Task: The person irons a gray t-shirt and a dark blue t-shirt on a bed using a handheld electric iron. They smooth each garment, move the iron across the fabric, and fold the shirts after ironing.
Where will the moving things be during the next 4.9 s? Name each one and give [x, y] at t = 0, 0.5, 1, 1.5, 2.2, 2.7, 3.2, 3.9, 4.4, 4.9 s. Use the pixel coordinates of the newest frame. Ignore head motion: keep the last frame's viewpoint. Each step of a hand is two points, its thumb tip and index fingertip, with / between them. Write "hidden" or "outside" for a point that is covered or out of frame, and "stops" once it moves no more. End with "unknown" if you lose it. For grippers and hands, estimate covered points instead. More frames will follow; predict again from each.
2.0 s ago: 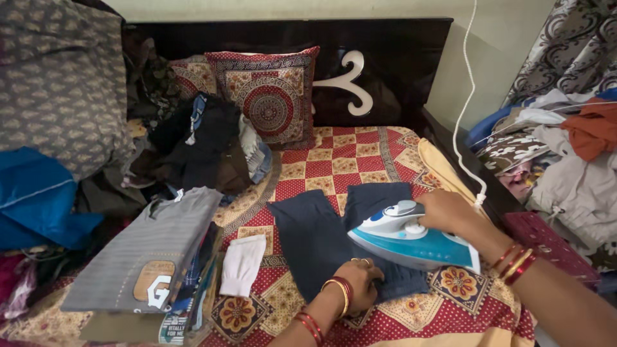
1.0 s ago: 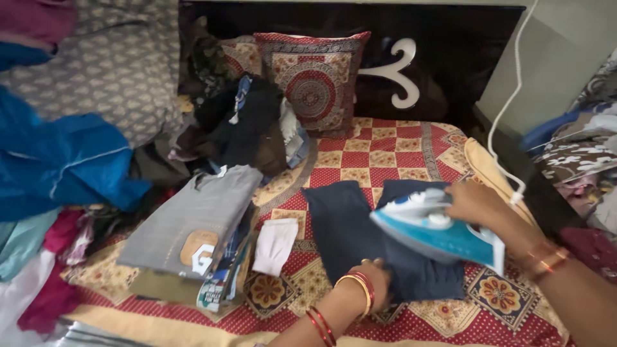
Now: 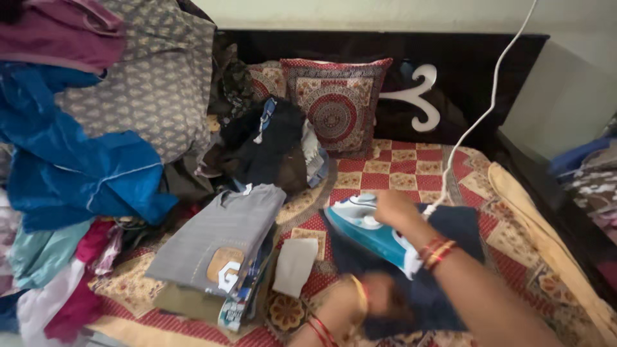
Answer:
teal and white electric iron: [371, 231] [395, 264] [387, 215] [399, 266] [373, 237] [427, 289] [414, 284] [479, 255] [459, 214] [469, 255]
dark navy shorts: [410, 278] [396, 294] [396, 266] [401, 302] [405, 276] [382, 256] [388, 238] [399, 252] [398, 254] [394, 256]
left hand: [409, 317]/[401, 312] [318, 208]/[318, 202] [328, 213]/[318, 193] [318, 214]/[310, 196] [322, 213]/[316, 195] [329, 220]/[327, 203] [342, 226]/[341, 208] [425, 298]/[429, 271] [419, 301]/[429, 288] [419, 304]/[433, 297]
right hand: [379, 213]/[381, 206] [407, 243]/[404, 232] [395, 193]/[396, 182] [408, 246]/[403, 234] [376, 217]/[374, 207] [440, 269]/[422, 249] [424, 263]/[413, 250] [496, 239]/[494, 224] [472, 197]/[478, 193] [483, 240]/[483, 228]

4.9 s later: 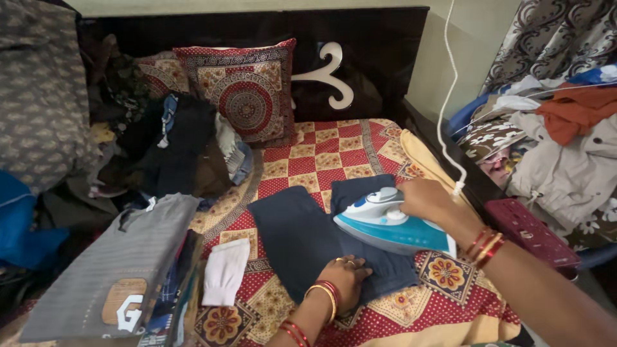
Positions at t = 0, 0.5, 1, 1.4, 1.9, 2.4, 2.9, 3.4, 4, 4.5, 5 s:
teal and white electric iron: [393, 225] [361, 181] [400, 227] [412, 211] [416, 185] [448, 200] stops
dark navy shorts: [330, 241] [337, 240] [335, 242] [340, 240] [336, 234] [340, 235] [348, 229] [351, 229] [379, 225] [383, 227] [378, 224]
left hand: [358, 281]/[369, 271] [359, 280]/[369, 271] [365, 282]/[365, 268] [366, 284]/[366, 268] [364, 283]/[363, 267] [362, 311]/[362, 270] [351, 288]/[357, 261] [364, 280]/[394, 261] [389, 243]/[380, 206] [393, 223]/[387, 195] [413, 210]/[386, 188]
right hand: [403, 208]/[401, 196] [371, 164]/[374, 161] [410, 211]/[412, 203] [426, 189]/[429, 187] [427, 167]/[433, 163] [404, 196]/[408, 182] [392, 293]/[390, 259] [419, 242]/[418, 228] [421, 250]/[425, 232] [418, 254]/[427, 240] [417, 252]/[420, 237]

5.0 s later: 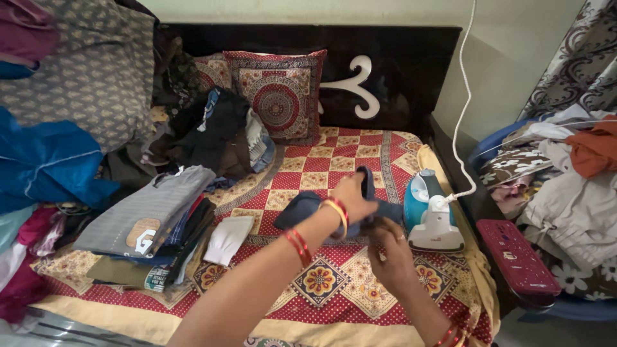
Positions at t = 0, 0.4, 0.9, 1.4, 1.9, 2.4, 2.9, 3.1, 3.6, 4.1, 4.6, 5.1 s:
dark navy shorts: [342, 212] [361, 190] [365, 176] [363, 168] [336, 182] [334, 194] [324, 164] [324, 189] [324, 231] [337, 232] [339, 234] [344, 237]
left hand: [376, 204]/[360, 184] [372, 127]/[364, 125] [369, 105]/[365, 108] [368, 94]/[363, 98] [308, 97]/[307, 102] [260, 135]/[260, 140] [272, 143]/[280, 125] [262, 186]/[268, 173] [266, 239]/[259, 219] [331, 226]/[332, 220] [354, 254]/[344, 220] [366, 205]/[367, 198]
right hand: [371, 241]/[373, 227] [380, 233]/[378, 220] [356, 234]/[372, 219] [353, 233]/[364, 226] [365, 237]/[373, 230] [398, 227]/[405, 220] [408, 212]/[406, 203] [400, 221]/[395, 214] [401, 247]/[394, 245] [394, 240]/[401, 242] [398, 245]/[407, 245] [394, 248]/[408, 249]

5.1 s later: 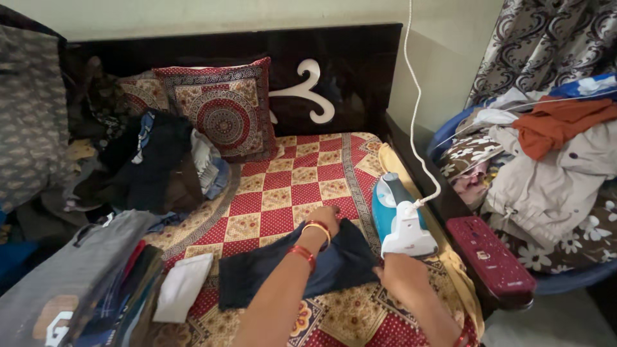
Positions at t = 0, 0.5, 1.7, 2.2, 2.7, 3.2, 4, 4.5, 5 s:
teal and white electric iron: [400, 216] [400, 216] [400, 216] [400, 216] [400, 216] [400, 216] [381, 214] [356, 270] [350, 261]
dark navy shorts: [318, 263] [320, 261] [302, 265] [299, 261] [291, 261] [292, 262] [295, 263] [285, 265] [288, 266]
left hand: [337, 222]/[337, 213] [347, 217]/[345, 215] [268, 275]/[260, 265] [302, 290]/[284, 251] [303, 285]/[279, 248] [298, 291]/[276, 255] [259, 258]/[255, 247] [270, 285]/[264, 266] [271, 285]/[266, 260]
right hand: [373, 270]/[388, 268] [379, 275]/[387, 272] [362, 265]/[351, 248] [280, 266]/[285, 243] [297, 275]/[308, 245] [328, 261]/[341, 242] [376, 191]/[392, 183] [350, 243]/[364, 231] [351, 236]/[346, 223]

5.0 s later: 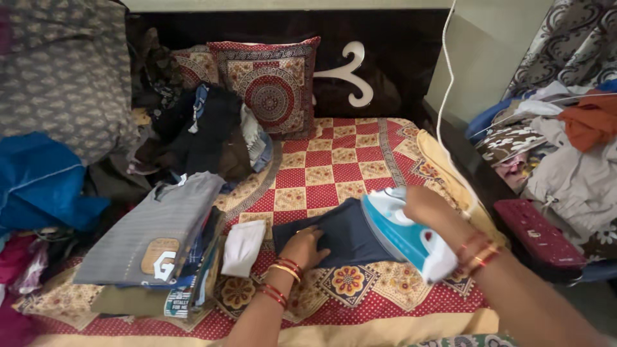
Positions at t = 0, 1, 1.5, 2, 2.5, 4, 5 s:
teal and white electric iron: [407, 231] [376, 231] [386, 250] [360, 240] [391, 239] [399, 197] [418, 179]
dark navy shorts: [342, 236] [328, 245] [321, 239] [306, 250] [328, 245] [355, 232] [355, 231]
left hand: [328, 252]/[321, 230] [318, 246]/[312, 228] [304, 223]/[308, 213] [283, 209]/[287, 197] [307, 217]/[309, 201] [342, 243]/[316, 216] [344, 243]/[318, 217]
right hand: [407, 210]/[399, 198] [376, 208]/[372, 201] [387, 235]/[370, 209] [358, 223]/[350, 216] [387, 222]/[377, 210] [407, 171]/[406, 167] [401, 221]/[415, 211]

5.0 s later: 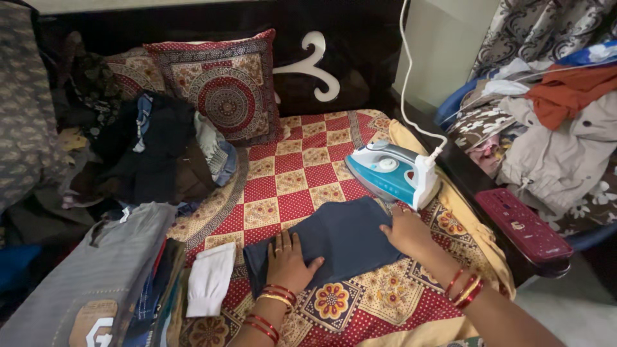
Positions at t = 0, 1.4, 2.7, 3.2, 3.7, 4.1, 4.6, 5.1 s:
left hand: [321, 259]/[291, 232] [382, 222]/[369, 213] [358, 196]/[346, 198] [357, 190]/[357, 187] [374, 204]/[364, 199] [373, 206]/[360, 199] [366, 198]/[357, 196] [383, 235]/[381, 227]
right hand: [380, 227]/[395, 213] [392, 217]/[394, 200] [375, 269]/[372, 263] [383, 259]/[387, 254] [394, 262]/[394, 255] [404, 261]/[399, 254] [405, 268]/[402, 261] [400, 255]/[400, 249]

